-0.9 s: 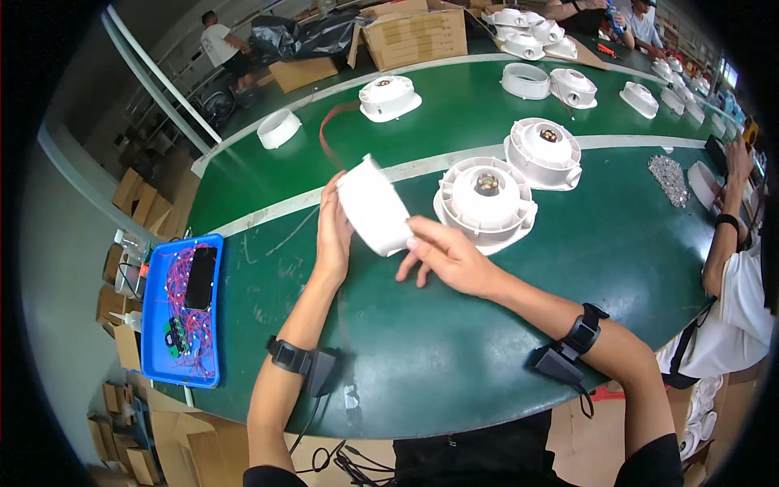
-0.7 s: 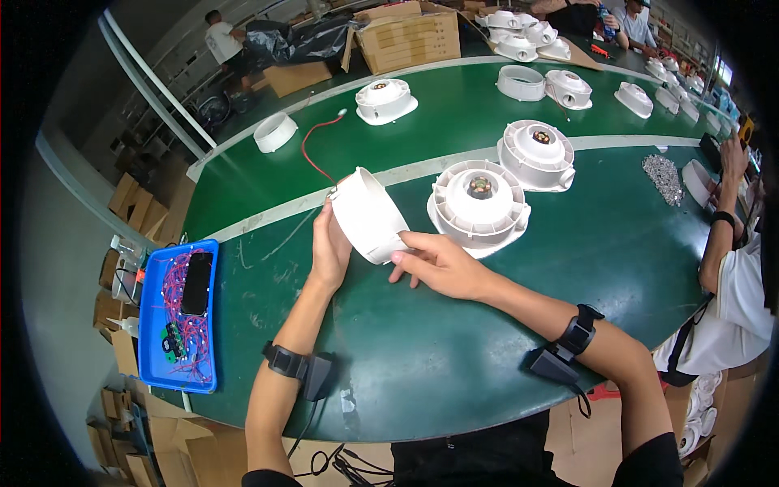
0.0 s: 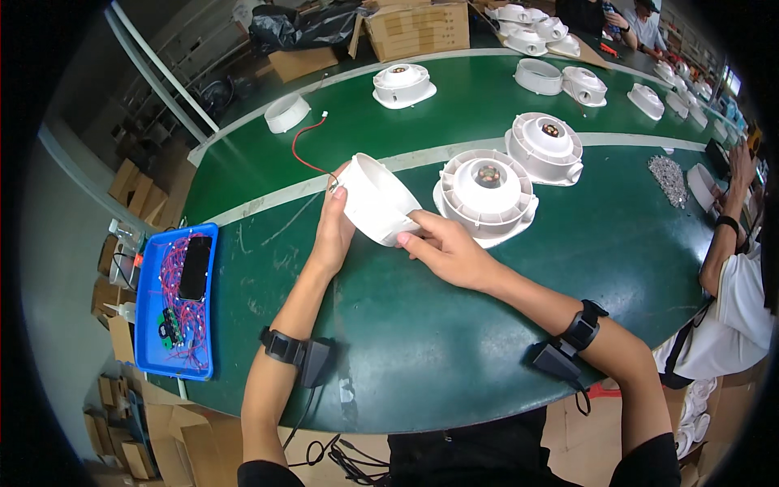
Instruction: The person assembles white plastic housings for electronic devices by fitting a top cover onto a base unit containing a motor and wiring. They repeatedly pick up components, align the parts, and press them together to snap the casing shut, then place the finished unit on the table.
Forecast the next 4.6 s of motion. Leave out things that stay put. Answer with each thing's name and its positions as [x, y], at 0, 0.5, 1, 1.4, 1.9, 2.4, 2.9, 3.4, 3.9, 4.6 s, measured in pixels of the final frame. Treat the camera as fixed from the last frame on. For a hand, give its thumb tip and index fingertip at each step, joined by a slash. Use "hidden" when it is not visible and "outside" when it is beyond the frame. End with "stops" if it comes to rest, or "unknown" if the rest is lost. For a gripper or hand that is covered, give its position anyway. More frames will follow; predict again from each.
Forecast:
white plastic ring with red wire: [379, 201] [374, 195] [373, 203] [376, 203] [368, 177] [276, 168] [272, 131] stops
white plastic ring: [287, 113] [287, 113] [287, 113] [287, 113] [287, 113] [287, 113] [287, 113] [340, 79] [445, 74] [445, 74]
white ribbed motor housing: [486, 195] [486, 195] [486, 195] [486, 195] [486, 195] [486, 195] [486, 195] [486, 195] [486, 195] [332, 126]
left hand: [343, 189]/[355, 166] [349, 200]/[354, 167] [309, 176]/[381, 175] [313, 176]/[382, 173] [377, 212]/[325, 147] [277, 168]/[254, 136] [316, 130]/[318, 121] [333, 114]/[329, 90] [438, 119]/[440, 90] [334, 138]/[336, 113]
right hand: [401, 239]/[397, 227] [405, 229]/[398, 204] [401, 244]/[406, 181] [400, 245]/[406, 184] [401, 233]/[407, 177] [406, 252]/[383, 229] [405, 253]/[387, 241] [404, 259]/[392, 258] [403, 261]/[392, 261] [396, 269]/[388, 275]

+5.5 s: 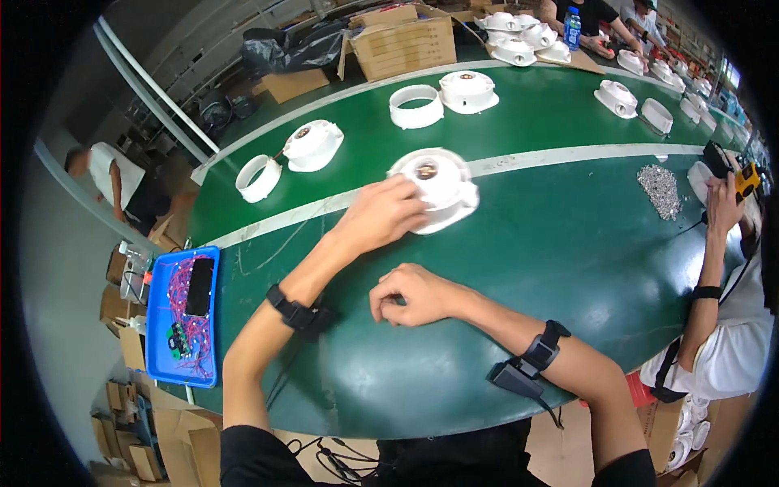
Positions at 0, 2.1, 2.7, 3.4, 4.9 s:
white ribbed motor housing: [435, 189] [368, 224] stops
left hand: [422, 219]/[422, 206] [362, 232]/[328, 188] [360, 238]/[331, 187] stops
right hand: [388, 310]/[383, 315] [382, 252]/[400, 182] [384, 248]/[400, 185] [381, 253]/[396, 192] [382, 255]/[395, 194]

